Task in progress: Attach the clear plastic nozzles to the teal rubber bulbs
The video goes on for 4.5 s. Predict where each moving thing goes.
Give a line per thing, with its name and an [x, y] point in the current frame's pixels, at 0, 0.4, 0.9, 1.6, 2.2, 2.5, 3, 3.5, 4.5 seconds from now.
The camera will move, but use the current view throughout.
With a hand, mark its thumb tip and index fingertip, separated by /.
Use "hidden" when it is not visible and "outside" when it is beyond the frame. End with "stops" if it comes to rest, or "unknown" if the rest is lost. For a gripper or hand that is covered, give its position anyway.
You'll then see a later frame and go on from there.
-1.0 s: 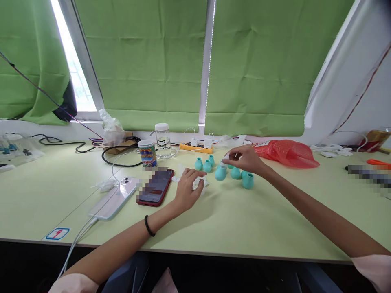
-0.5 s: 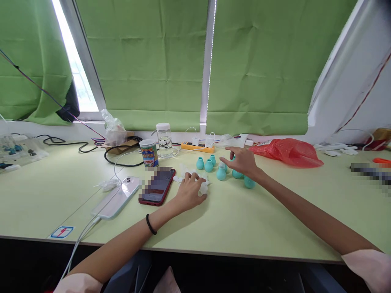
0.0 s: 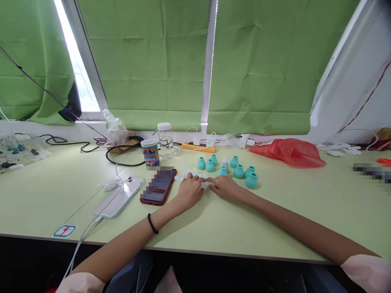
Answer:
clear plastic nozzle base: hidden hidden hidden [217, 190] [214, 201] [213, 201] [214, 197] [217, 194] [213, 196]
left hand: [203, 189]/[205, 182] [200, 190]/[205, 180] [191, 188]/[198, 184] [194, 177]/[195, 175] [188, 185]/[191, 186] [207, 196]/[210, 194] [212, 201]/[215, 192] [211, 200]/[220, 183] [212, 201]/[213, 196]
right hand: [210, 185]/[207, 182] [220, 190]/[215, 187] [211, 186]/[208, 178] [217, 194]/[212, 185] [218, 205]/[211, 199] [216, 204]/[213, 197] [215, 202]/[216, 198] [218, 194]/[220, 194] [218, 197]/[217, 194]

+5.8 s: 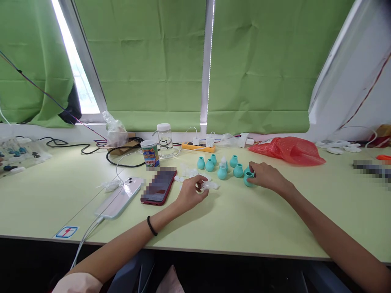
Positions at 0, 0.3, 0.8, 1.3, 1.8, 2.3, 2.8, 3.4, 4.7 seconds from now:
teal rubber bulb: [249, 179] [245, 181] [229, 191] [228, 193] [227, 197] [230, 202] [235, 206] [236, 206] [231, 189]
clear plastic nozzle base: [205, 185] [206, 187] [214, 188] [216, 189] [217, 194] [218, 200] [221, 205] [224, 205] [230, 180]
left hand: [208, 191]/[209, 182] [209, 191]/[210, 183] [215, 190]/[217, 185] [216, 191]/[217, 187] [216, 195]/[219, 191] [218, 203]/[222, 197] [221, 209]/[227, 201] [221, 211]/[229, 203] [206, 190]/[211, 179]
right hand: [249, 179]/[253, 176] [245, 184]/[246, 181] [226, 193]/[225, 187] [227, 195]/[227, 192] [227, 200]/[227, 198] [230, 213]/[231, 210] [235, 218]/[235, 218] [237, 218]/[236, 217] [224, 192]/[224, 191]

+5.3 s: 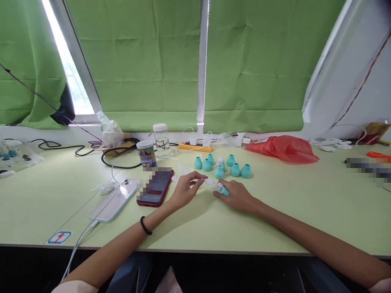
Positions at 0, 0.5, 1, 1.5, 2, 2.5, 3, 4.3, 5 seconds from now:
teal rubber bulb: [224, 191] [224, 196] [225, 193] [223, 195] [223, 199] [237, 175] [230, 180] [229, 177] [229, 177]
clear plastic nozzle base: [219, 187] [218, 192] [217, 189] [217, 193] [217, 197] [228, 169] [233, 171] stops
translucent plastic nozzle tip: [207, 181] [211, 188] [210, 188] [211, 193] [210, 196] [223, 166] [234, 166] stops
left hand: [204, 179]/[207, 178] [211, 192]/[210, 185] [209, 192]/[209, 185] [210, 197]/[210, 196] [210, 200]/[211, 199] [208, 185]/[210, 173] [192, 183]/[198, 173] [206, 196]/[207, 192] [209, 191]/[205, 185]
right hand: [216, 192]/[221, 192] [216, 196]/[221, 196] [217, 193]/[219, 189] [221, 194]/[220, 192] [214, 201]/[220, 204] [227, 175]/[228, 176] [228, 174]/[230, 170] [217, 190]/[212, 186] [245, 170]/[248, 164]

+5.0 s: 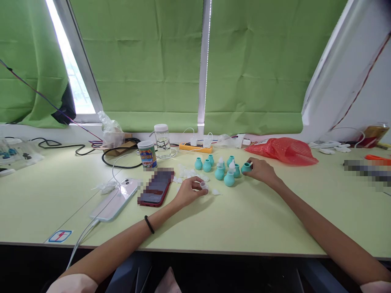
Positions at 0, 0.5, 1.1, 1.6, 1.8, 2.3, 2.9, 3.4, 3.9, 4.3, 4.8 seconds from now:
teal rubber bulb: [246, 168] [227, 188] [224, 194] [225, 195] [224, 195] [228, 188] [227, 188] [229, 189] [230, 189] [229, 192] [225, 190]
clear plastic nozzle base: [203, 186] [206, 187] [210, 192] [211, 193] [211, 194] [212, 184] [219, 181] [222, 185] [223, 183] [219, 186] [215, 185]
left hand: [209, 191]/[205, 186] [208, 190]/[206, 183] [212, 196]/[213, 192] [213, 197]/[214, 190] [213, 199]/[214, 192] [205, 186]/[208, 174] [200, 188]/[204, 185] [200, 187]/[199, 187] [209, 197]/[217, 188] [213, 200]/[216, 194] [197, 181]/[198, 181]
right hand: [244, 171]/[248, 165] [227, 192]/[222, 183] [223, 195]/[220, 192] [218, 201]/[218, 194] [218, 204]/[218, 196] [216, 194]/[219, 190] [218, 189]/[218, 189] [221, 192]/[221, 193] [222, 191]/[222, 193] [220, 193]/[223, 194] [217, 191]/[219, 192]

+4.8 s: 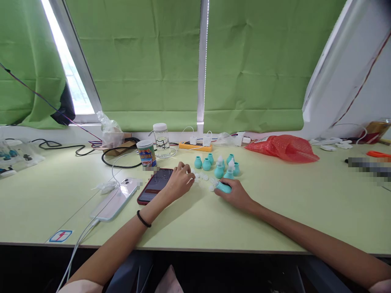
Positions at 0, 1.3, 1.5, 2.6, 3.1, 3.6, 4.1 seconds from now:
teal rubber bulb: [224, 188] [222, 194] [222, 194] [229, 200] [229, 200] [230, 184] [225, 189]
clear plastic nozzle base: [214, 183] [212, 193] [213, 193] [213, 194] [213, 196] [220, 174] [216, 187]
left hand: [196, 180]/[198, 179] [212, 194]/[214, 192] [212, 196]/[215, 192] [213, 200]/[214, 191] [213, 201]/[217, 193] [212, 196]/[218, 182] [210, 189]/[207, 188]
right hand: [216, 189]/[219, 191] [217, 200]/[221, 203] [217, 200]/[220, 203] [218, 200]/[216, 203] [218, 201]/[217, 204] [220, 181]/[221, 183] [216, 192]/[218, 192]

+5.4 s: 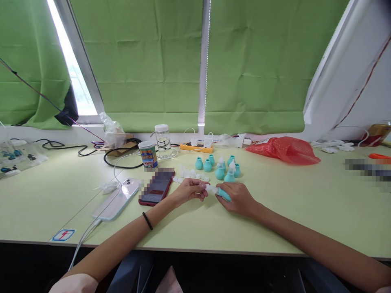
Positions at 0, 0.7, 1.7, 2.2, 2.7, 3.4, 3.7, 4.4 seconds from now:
teal rubber bulb: [224, 195] [224, 199] [228, 203] [246, 195] [257, 167] [247, 170] stops
clear plastic nozzle base: [216, 190] [214, 196] [216, 191] [239, 183] [256, 155] [249, 161] stops
translucent plastic nozzle tip: [210, 189] [208, 194] [210, 186] [234, 177] [255, 149] [251, 157] stops
left hand: [206, 187]/[210, 186] [207, 197]/[213, 194] [206, 184]/[210, 191] [203, 179]/[206, 175] [190, 184]/[193, 179] [190, 182]/[189, 183] [188, 183]/[189, 184] [193, 181]/[196, 180]
right hand: [218, 195]/[216, 189] [215, 205]/[218, 205] [218, 193]/[213, 198] [242, 189]/[234, 190] [253, 159]/[254, 158] [250, 153]/[257, 144] [215, 177]/[209, 176] [203, 191]/[198, 186]

